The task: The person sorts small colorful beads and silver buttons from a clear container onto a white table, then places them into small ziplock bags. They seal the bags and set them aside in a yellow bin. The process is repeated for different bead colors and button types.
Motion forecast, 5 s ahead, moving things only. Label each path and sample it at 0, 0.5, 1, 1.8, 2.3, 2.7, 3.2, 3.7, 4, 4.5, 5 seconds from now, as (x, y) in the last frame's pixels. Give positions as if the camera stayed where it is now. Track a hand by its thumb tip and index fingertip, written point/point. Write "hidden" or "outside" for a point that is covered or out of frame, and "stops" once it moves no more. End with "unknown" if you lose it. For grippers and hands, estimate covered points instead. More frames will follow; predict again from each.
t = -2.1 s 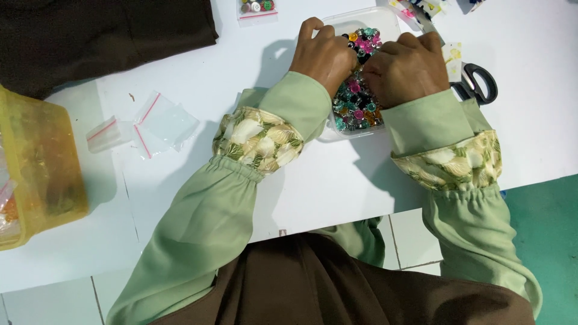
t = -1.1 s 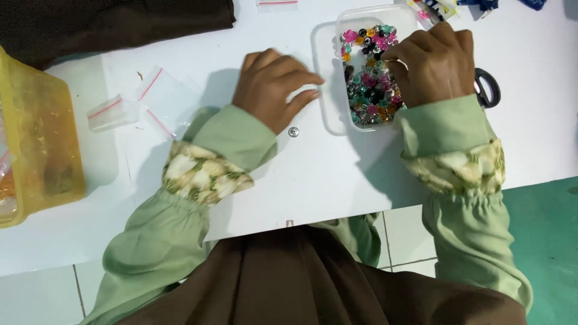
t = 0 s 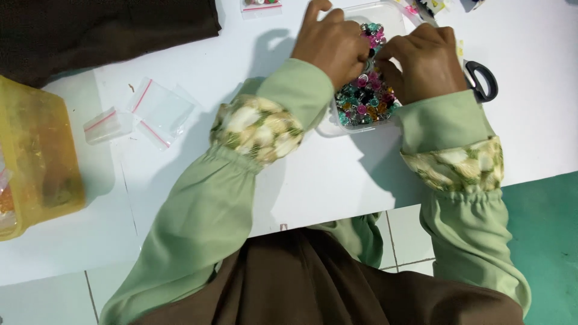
round silver button: (284, 122) (284, 122) (284, 122) (284, 122) (284, 122) (284, 122) (284, 122) (284, 122) (253, 126) (208, 132) (217, 138)
round silver button: hidden (279, 113) hidden hidden hidden hidden hidden (269, 119) stops
round silver button: hidden hidden hidden hidden hidden hidden hidden (272, 129) (262, 130) (255, 127) (255, 127)
left hand: (359, 56)/(361, 58) (275, 113)/(273, 110) (258, 106)/(266, 93) (344, 80)/(350, 81) (345, 82)/(343, 88) (349, 81)/(354, 76) (324, 78)/(332, 73) (278, 128)/(278, 93) (276, 122)/(277, 89) (262, 127)/(264, 96) (265, 128)/(266, 124)
right hand: (385, 63)/(383, 61) (306, 107)/(304, 122) (274, 148)/(266, 112) (372, 85)/(360, 75) (371, 81)/(360, 70) (371, 80)/(365, 73) (374, 73)/(375, 64) (295, 120)/(292, 115) (291, 116)/(287, 114) (286, 103)/(280, 102) (289, 135)/(285, 130)

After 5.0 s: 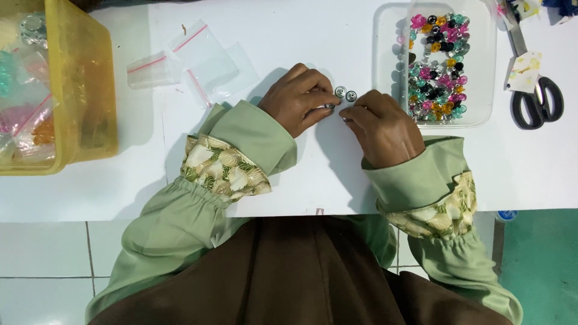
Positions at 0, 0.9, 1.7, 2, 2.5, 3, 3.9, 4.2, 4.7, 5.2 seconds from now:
round silver button: (323, 107) (311, 107) (317, 111) (321, 114) (325, 116) (321, 114) hidden hidden hidden hidden
round silver button: (351, 96) (341, 104) (337, 104) (335, 103) (336, 88) stops
left hand: (330, 107)/(333, 103) (325, 112)/(323, 111) (317, 114)/(320, 105) (320, 112)/(317, 107) (325, 115)/(323, 109) (323, 118)/(324, 108) (320, 122)/(321, 108) (327, 118)/(326, 104) (351, 129)/(352, 110) (358, 107)/(358, 111)
right hand: (351, 119)/(349, 113) (348, 96)/(338, 87) (332, 103)/(329, 101) (345, 101)/(340, 96) (358, 115)/(353, 105) (351, 107)/(350, 101) (317, 107)/(312, 89) (298, 105)/(299, 94) (314, 116)/(308, 111) (324, 121)/(318, 109)

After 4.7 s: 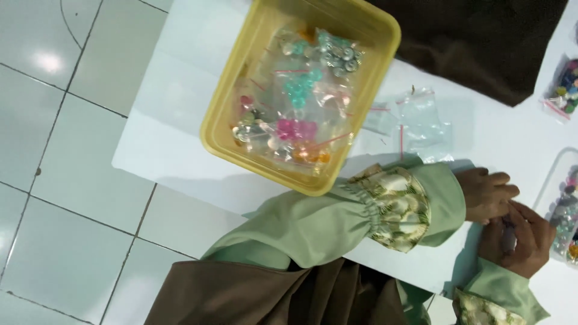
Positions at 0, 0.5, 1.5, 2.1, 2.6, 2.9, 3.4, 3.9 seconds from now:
clear ziplock bag with red strip: (419, 116) (419, 116) (407, 89) (400, 98) (391, 90) (400, 110) (389, 113) (403, 113)
clear ziplock bag with red strip: (426, 144) (426, 144) hidden hidden hidden hidden (413, 150) (428, 162)
left hand: (489, 220)/(502, 207) (508, 207)/(505, 209) (391, 170)/(391, 101) (383, 162)/(389, 106) (393, 158)/(412, 100) (405, 162)/(421, 97) (381, 234)/(429, 180) (406, 257)/(441, 206)
right hand: (504, 213)/(508, 209) (505, 218)/(507, 207) (391, 122)/(399, 86) (386, 119)/(412, 79) (382, 127)/(415, 87) (391, 131)/(419, 93) (339, 175)/(356, 131) (370, 188)/(388, 160)

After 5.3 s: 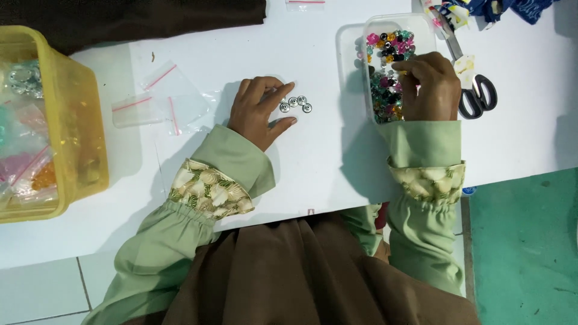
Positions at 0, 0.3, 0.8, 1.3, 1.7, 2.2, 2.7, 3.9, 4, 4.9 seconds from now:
clear ziplock bag with red strip: (173, 90) (173, 90) (173, 90) (173, 90) (173, 90) (173, 90) (173, 90) (180, 86) (180, 86) (287, 78)
left hand: (294, 120)/(293, 86) (292, 116)/(291, 85) (291, 114)/(296, 87) (291, 114)/(295, 87) (284, 111)/(285, 84) (285, 110)/(286, 95) (287, 115)/(287, 93) (166, 89)/(148, 72) (164, 87)/(151, 79) (288, 85)/(269, 54)
right hand: (409, 72)/(396, 64) (399, 82)/(388, 75) (399, 82)/(392, 72) (392, 73)/(378, 68) (318, 97)/(307, 90) (303, 106)/(296, 97) (297, 113)/(291, 99) (216, 138)/(205, 121) (217, 139)/(208, 124) (295, 85)/(294, 80)

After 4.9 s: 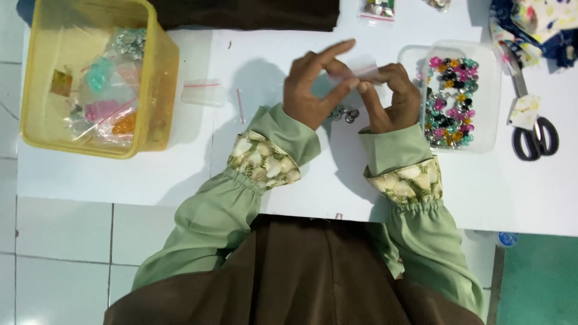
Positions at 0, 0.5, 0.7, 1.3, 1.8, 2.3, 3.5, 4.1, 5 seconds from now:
clear ziplock bag with red strip: (352, 77) (352, 82) (356, 81) (343, 81) (336, 84) (336, 86) (353, 58) (343, 78) (334, 81)
left hand: (357, 79)/(349, 45) (351, 79)/(353, 70) (347, 75)/(348, 70) (346, 76)/(337, 80) (355, 91)/(351, 63) (357, 88)/(350, 67) (332, 53)/(328, 30) (354, 83)/(358, 53) (350, 85)/(352, 57)
right hand: (361, 82)/(361, 77) (357, 81)/(355, 84) (357, 80)/(361, 76) (343, 90)/(351, 77) (342, 95)/(343, 95) (340, 100)/(343, 88) (379, 79)/(372, 74) (348, 89)/(344, 86) (348, 93)/(350, 72)

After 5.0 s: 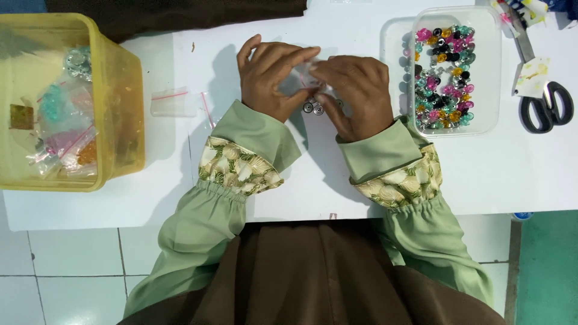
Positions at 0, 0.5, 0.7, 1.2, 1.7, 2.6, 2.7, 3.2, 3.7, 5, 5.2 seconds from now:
clear ziplock bag with red strip: (303, 79) (283, 65) (287, 67) (292, 72) (294, 77) (305, 83) (306, 81) (300, 71) (302, 71) stops
left hand: (321, 81)/(316, 51) (311, 63)/(295, 37) (314, 65)/(298, 41) (320, 72)/(306, 49) (322, 74)/(309, 52) (335, 82)/(323, 64) (334, 81)/(323, 63) (325, 67)/(315, 46) (327, 67)/(317, 46) (328, 72)/(321, 53) (327, 72)/(322, 53)
right hand: (316, 93)/(314, 70) (304, 119)/(298, 107) (337, 103)/(313, 94) (340, 83)/(327, 85) (339, 83)/(328, 74) (464, 60)/(446, 25) (451, 71)/(427, 44) (461, 108)/(433, 87) (463, 88)/(442, 72) (457, 90)/(449, 81) (432, 109)/(424, 102)

